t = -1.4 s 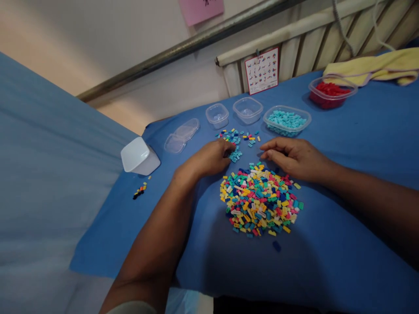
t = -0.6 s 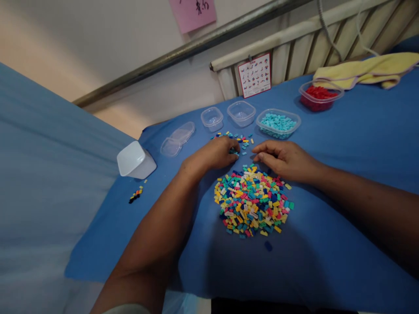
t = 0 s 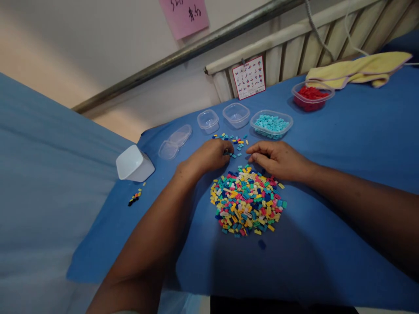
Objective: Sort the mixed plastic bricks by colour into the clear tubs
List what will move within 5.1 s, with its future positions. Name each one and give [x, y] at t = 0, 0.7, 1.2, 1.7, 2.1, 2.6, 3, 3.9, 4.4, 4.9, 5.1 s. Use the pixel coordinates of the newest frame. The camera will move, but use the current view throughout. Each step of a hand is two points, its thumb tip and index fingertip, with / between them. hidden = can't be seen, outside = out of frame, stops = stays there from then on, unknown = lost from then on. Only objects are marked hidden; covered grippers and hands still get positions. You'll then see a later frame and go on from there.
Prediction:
left hand: [225, 158]/[233, 155] [224, 158]/[230, 155] [225, 150]/[225, 145] [263, 119]/[273, 116] [240, 125]/[246, 126] [218, 152]/[222, 152] [222, 153]/[222, 152] [215, 161]/[219, 158] [214, 157]/[220, 156] [260, 114]/[269, 111] [249, 126]/[252, 124]

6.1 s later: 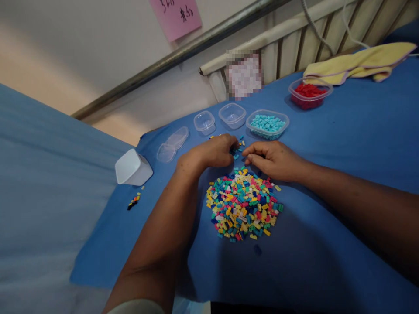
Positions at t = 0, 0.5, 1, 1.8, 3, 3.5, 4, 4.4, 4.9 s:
left hand: [228, 159]/[238, 151] [234, 159]/[241, 158] [235, 160]/[241, 155] [231, 162]/[237, 158] [249, 124]/[257, 123] [239, 152]/[242, 151] [245, 120]/[250, 117] [211, 149]/[220, 149] [208, 155]/[220, 150]
right hand: [249, 159]/[241, 160] [249, 159]/[243, 161] [249, 159]/[242, 161] [250, 158]/[241, 160] [249, 155]/[242, 157] [253, 149]/[246, 148] [250, 152]/[245, 153] stops

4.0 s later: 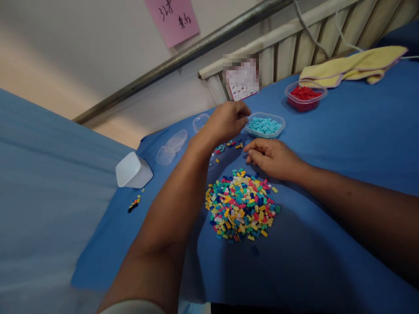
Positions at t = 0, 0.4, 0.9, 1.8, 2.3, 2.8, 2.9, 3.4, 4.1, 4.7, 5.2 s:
left hand: [242, 123]/[248, 119] [210, 152]/[219, 151] [208, 157]/[219, 152] [204, 158]/[217, 149] [201, 159]/[215, 150] [190, 158]/[202, 152] [194, 159]/[205, 154] [196, 156]/[204, 154] [193, 150]/[201, 146] [196, 147]/[204, 140] [199, 145]/[206, 139]

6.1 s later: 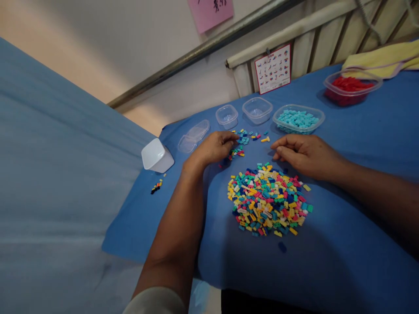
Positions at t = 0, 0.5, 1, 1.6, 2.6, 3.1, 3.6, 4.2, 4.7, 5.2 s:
small cluster of mixed bricks: [243, 140] [243, 140] [243, 140] [243, 140] [243, 140] [243, 140] [243, 140] [243, 140] [267, 135] [264, 143]
left hand: [231, 145]/[240, 143] [230, 147]/[238, 145] [217, 148]/[220, 148] [225, 152]/[230, 153] [237, 153]/[240, 155] [239, 152]/[246, 150] [241, 150]/[243, 148] [285, 105]/[288, 99] [254, 139]/[269, 134] [253, 142]/[268, 142]

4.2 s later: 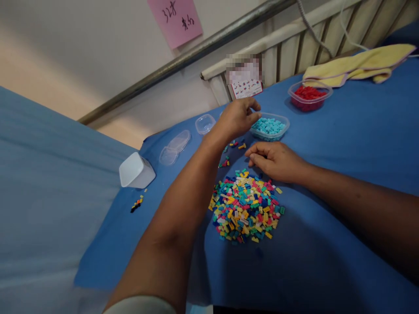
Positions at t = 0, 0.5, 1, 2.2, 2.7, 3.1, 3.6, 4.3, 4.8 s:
small cluster of mixed bricks: [236, 146] [241, 145] [240, 153] [222, 147] stops
left hand: [256, 116]/[258, 110] [233, 148]/[247, 143] [232, 152]/[246, 151] [210, 160]/[215, 156] [198, 148]/[213, 155] [221, 180]/[223, 179] [225, 159]/[225, 160] [242, 134]/[239, 135] [217, 136]/[221, 136]
right hand: [250, 158]/[244, 159] [251, 159]/[246, 160] [254, 153]/[247, 152] [249, 164]/[234, 157] [246, 164]/[235, 158] [245, 168]/[236, 166] [246, 162]/[240, 161] stops

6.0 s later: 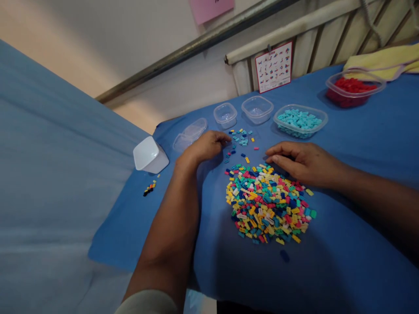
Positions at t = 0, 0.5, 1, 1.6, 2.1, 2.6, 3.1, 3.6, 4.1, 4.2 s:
small cluster of mixed bricks: [240, 138] [240, 138] [244, 139] [250, 141] [256, 142] [264, 145] [266, 152] [253, 142] stops
right hand: [270, 159]/[263, 159] [270, 159]/[263, 158] [272, 158]/[264, 157] [271, 157]/[263, 157] [273, 152]/[265, 150] [280, 150]/[269, 139] [279, 156]/[264, 143] [279, 155]/[266, 151] stops

